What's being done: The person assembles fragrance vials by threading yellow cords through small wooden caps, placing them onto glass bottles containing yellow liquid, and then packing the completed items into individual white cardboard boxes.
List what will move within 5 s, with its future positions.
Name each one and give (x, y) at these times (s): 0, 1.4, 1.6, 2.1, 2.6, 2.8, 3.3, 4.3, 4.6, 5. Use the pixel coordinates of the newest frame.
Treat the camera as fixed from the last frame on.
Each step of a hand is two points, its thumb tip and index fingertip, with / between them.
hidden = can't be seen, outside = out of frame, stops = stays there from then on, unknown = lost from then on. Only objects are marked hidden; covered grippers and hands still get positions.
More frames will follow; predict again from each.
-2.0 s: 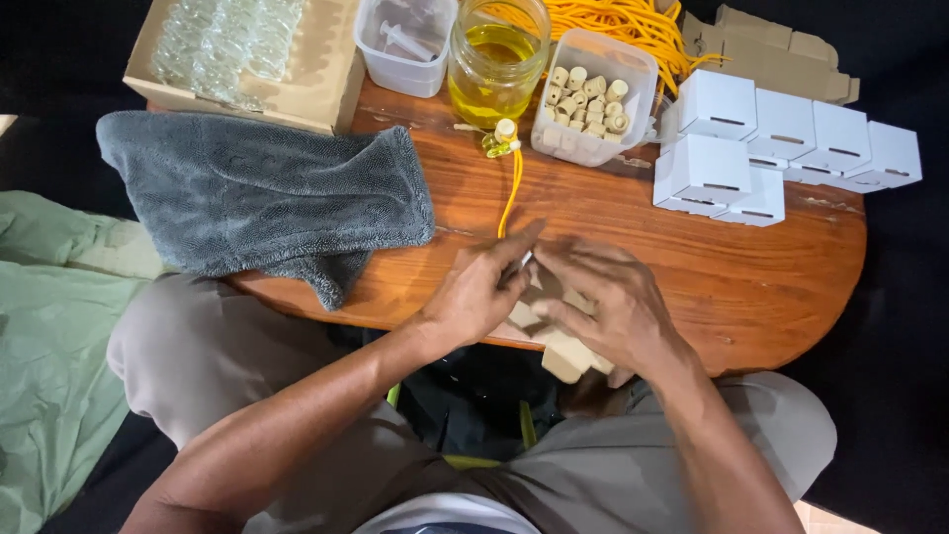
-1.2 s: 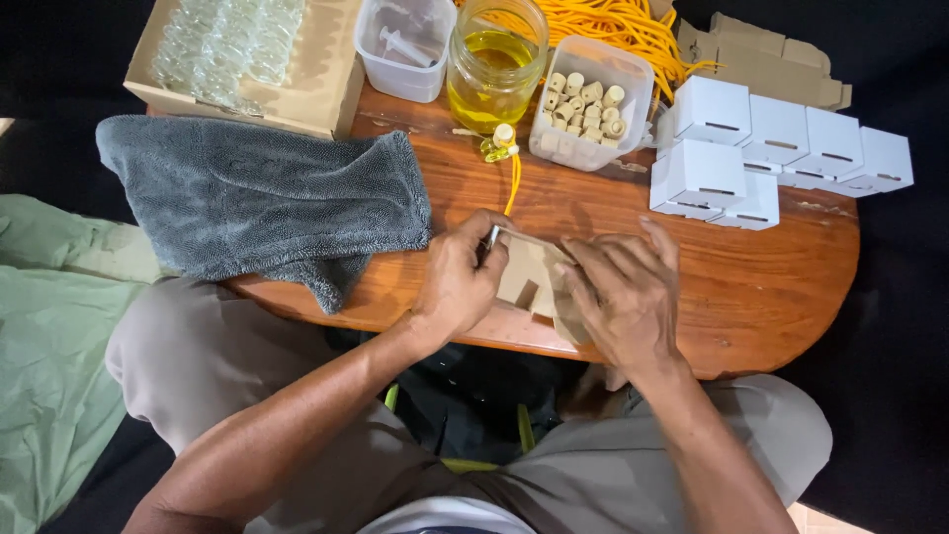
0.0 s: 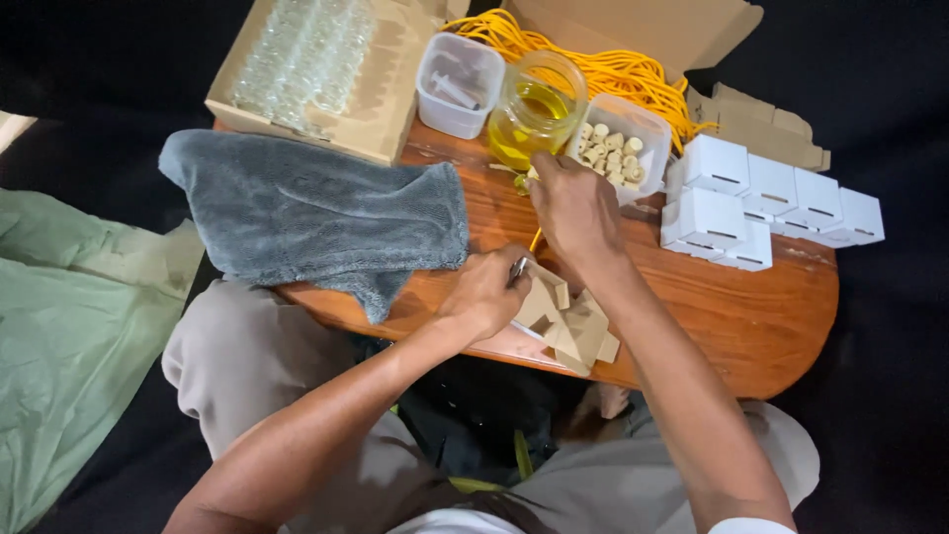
small white cardboard box: (549, 304) (550, 292) (550, 293) (549, 289) (552, 253) (550, 247) (553, 280) (556, 285) (556, 285) (563, 270)
filled vial with wooden cap and yellow cord: (528, 179) (558, 281) (556, 276) (552, 284) (530, 256) (526, 250) (552, 274) (552, 283) (553, 285) (542, 267)
left hand: (528, 275)/(534, 263) (556, 261)/(554, 250) (553, 256)/(551, 243) (559, 261)/(553, 243) (522, 232)/(521, 216) (517, 223)/(516, 208) (539, 253)/(541, 236) (544, 256)/(547, 248) (555, 273)/(553, 252) (543, 252)/(543, 229)
right hand: (534, 189)/(534, 169) (571, 275)/(579, 261) (572, 272)/(575, 262) (573, 272)/(562, 267) (546, 306)/(578, 315) (537, 307)/(557, 316) (583, 278)/(576, 279) (570, 301)/(574, 316) (559, 302)/(581, 309) (589, 308)/(605, 247)

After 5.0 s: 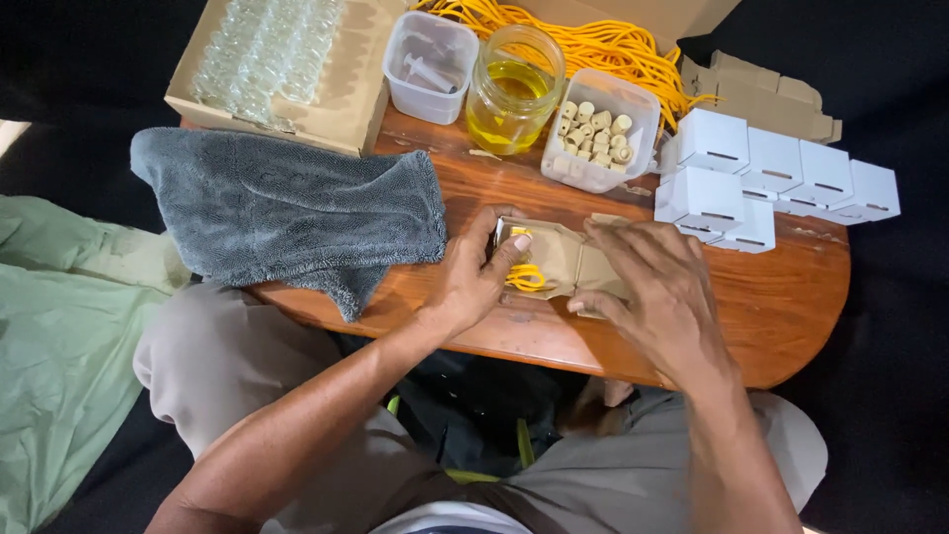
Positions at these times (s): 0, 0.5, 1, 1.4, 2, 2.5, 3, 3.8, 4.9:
small white cardboard box: (543, 260) (542, 256) (542, 244) (541, 250) (528, 264) (536, 231) (542, 252) (538, 275) (522, 274)
filled vial with wooden cap and yellow cord: (522, 257) (517, 254) (508, 244) (512, 251) (520, 265) (504, 239) (519, 254) (525, 273) hidden
left hand: (522, 241)/(524, 217) (514, 230)/(517, 211) (499, 218)/(500, 202) (504, 232)/(504, 209) (511, 242)/(509, 224) (496, 216)/(492, 206) (513, 231)/(509, 215) (531, 247)/(530, 235) (531, 247)/(526, 232)
right hand: (570, 299)/(584, 234) (614, 248)/(624, 212) (597, 274)/(604, 228) (586, 276)/(614, 196) (515, 297)/(543, 231) (675, 248)/(731, 181) (560, 301)/(613, 199) (538, 320)/(555, 220) (523, 312)/(535, 229)

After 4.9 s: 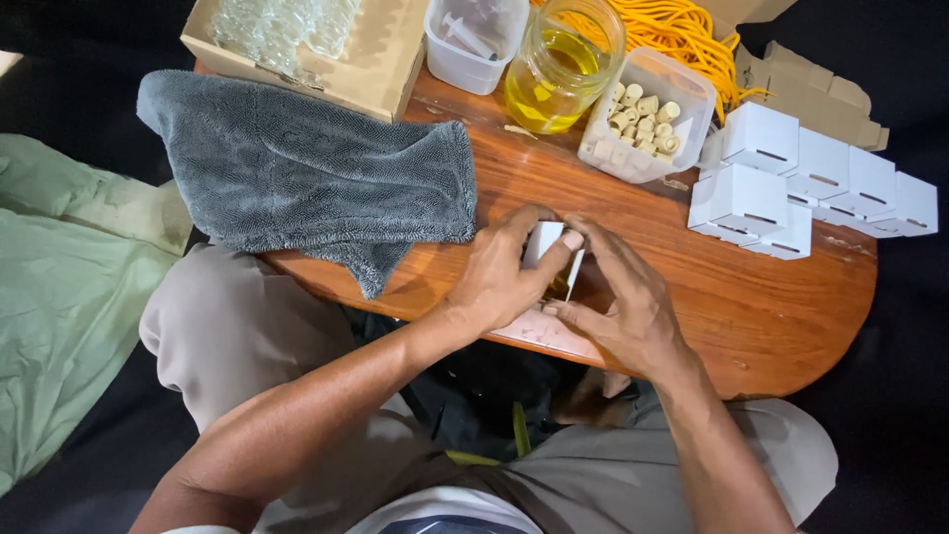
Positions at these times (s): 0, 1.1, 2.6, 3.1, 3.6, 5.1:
left hand: (568, 236)/(561, 220) (536, 210)/(562, 255) (545, 210)/(566, 250) (548, 211)/(569, 241) (549, 212)/(571, 238) (562, 226)/(573, 211)
right hand: (552, 304)/(577, 218) (527, 305)/(546, 254) (521, 313)/(565, 247) (526, 313)/(574, 250) (524, 308)/(558, 253) (543, 286)/(571, 225)

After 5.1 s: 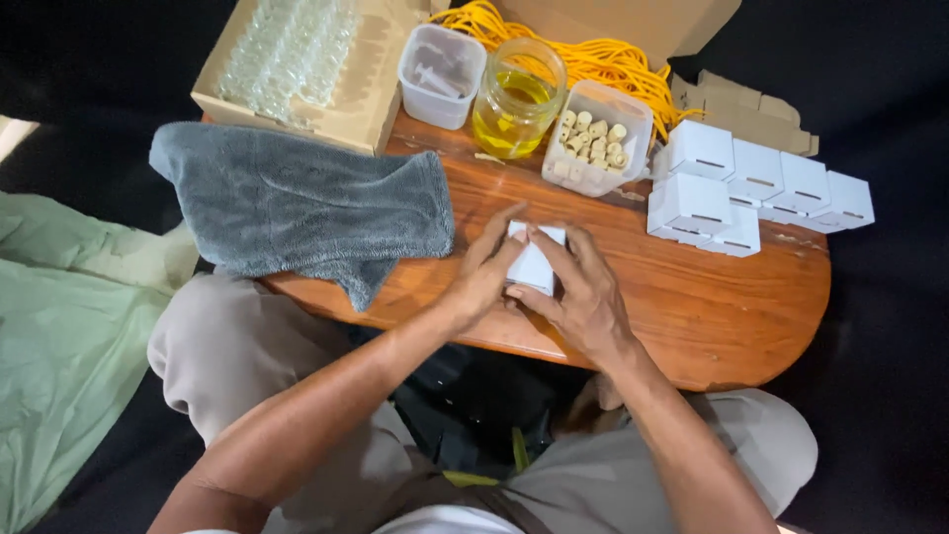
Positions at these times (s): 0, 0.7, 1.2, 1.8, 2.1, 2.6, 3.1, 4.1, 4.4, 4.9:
small white cardboard box: (534, 258) (531, 253) (548, 249) (545, 250) (548, 247) (562, 259) (553, 254) (549, 251) (552, 253) (549, 246)
left hand: (526, 232)/(538, 221) (535, 257)/(534, 236) (540, 247)/(540, 233) (543, 243)/(543, 227) (537, 241)/(532, 233) (548, 240)/(542, 237) (553, 242)/(541, 228) (536, 234)/(540, 234) (531, 233)/(540, 232) (548, 237)/(539, 230)
right hand: (515, 288)/(535, 231) (540, 282)/(557, 231) (577, 245)/(570, 219) (567, 241)/(562, 217) (545, 250)/(569, 205) (565, 243)/(567, 218) (588, 232)/(561, 228) (581, 237)/(562, 223) (581, 234)/(559, 229) (580, 239)/(564, 218)

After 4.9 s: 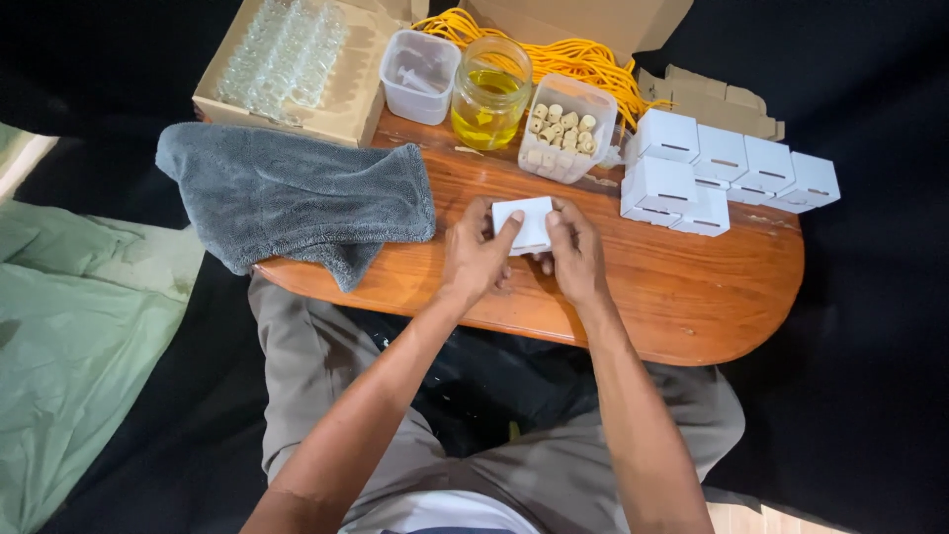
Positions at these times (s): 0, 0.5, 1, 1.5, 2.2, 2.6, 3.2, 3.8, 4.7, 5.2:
small white cardboard box: (523, 225) (515, 220) (525, 224) (536, 251) (728, 222) (741, 217) (723, 203) stops
left hand: (519, 213)/(513, 209) (518, 218)/(499, 216) (522, 216)/(505, 227) (503, 215)/(513, 230) (697, 277)/(727, 253) (616, 277)/(647, 247) (621, 213)/(662, 193) (622, 230)/(662, 205) (494, 182)/(500, 181) (502, 178)/(500, 185)
right hand: (553, 218)/(539, 201) (539, 231)/(533, 195) (563, 220)/(543, 190) (556, 244)/(555, 212) (752, 227)/(763, 212) (774, 222)/(776, 210) (754, 204)/(754, 202) (749, 213)/(767, 210) (650, 70)/(638, 59) (658, 42)/(652, 47)

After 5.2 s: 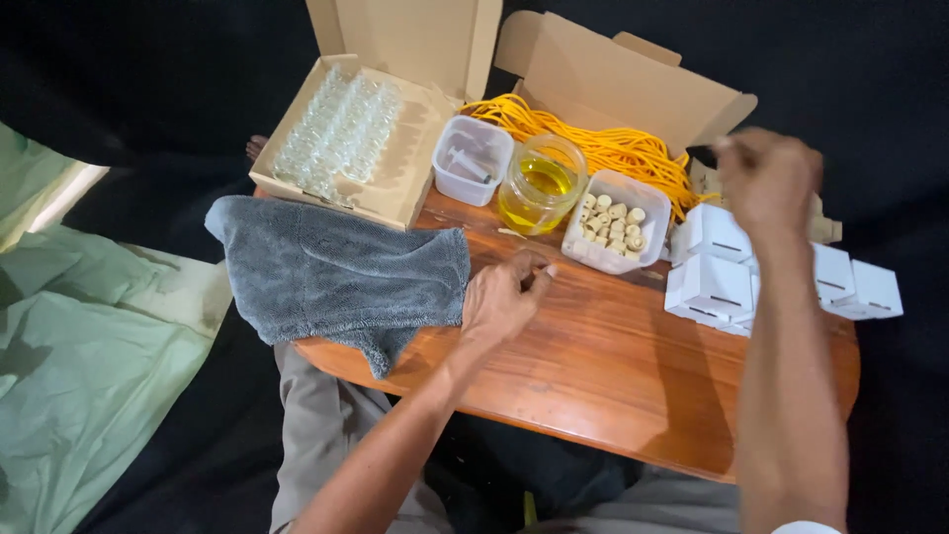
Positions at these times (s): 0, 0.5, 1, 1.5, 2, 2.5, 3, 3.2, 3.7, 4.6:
small plastic syringe: (469, 163) (469, 163) (472, 145) (476, 123) (539, 296) (543, 293) (551, 297) (597, 295) (620, 256) (590, 141)
empty clear glass vial: hidden hidden hidden hidden hidden hidden (492, 284) (514, 298) (525, 301) (546, 306)
left hand: (550, 268)/(546, 270) (547, 277)/(546, 277) (547, 291)/(537, 295) (548, 283)/(547, 285) (368, 163)/(347, 157) (366, 150)/(348, 153) (481, 265)/(483, 260) (514, 288)/(510, 283) (547, 290)/(534, 278) (582, 169)/(587, 150)
right hand: (722, 144)/(715, 146) (530, 167)/(509, 160) (479, 147)/(480, 148) (490, 141)/(496, 132) (542, 305)/(563, 264) (547, 299)/(567, 267) (561, 296)/(579, 276) (610, 301)/(631, 292) (623, 254)/(650, 243) (599, 134)/(600, 133)

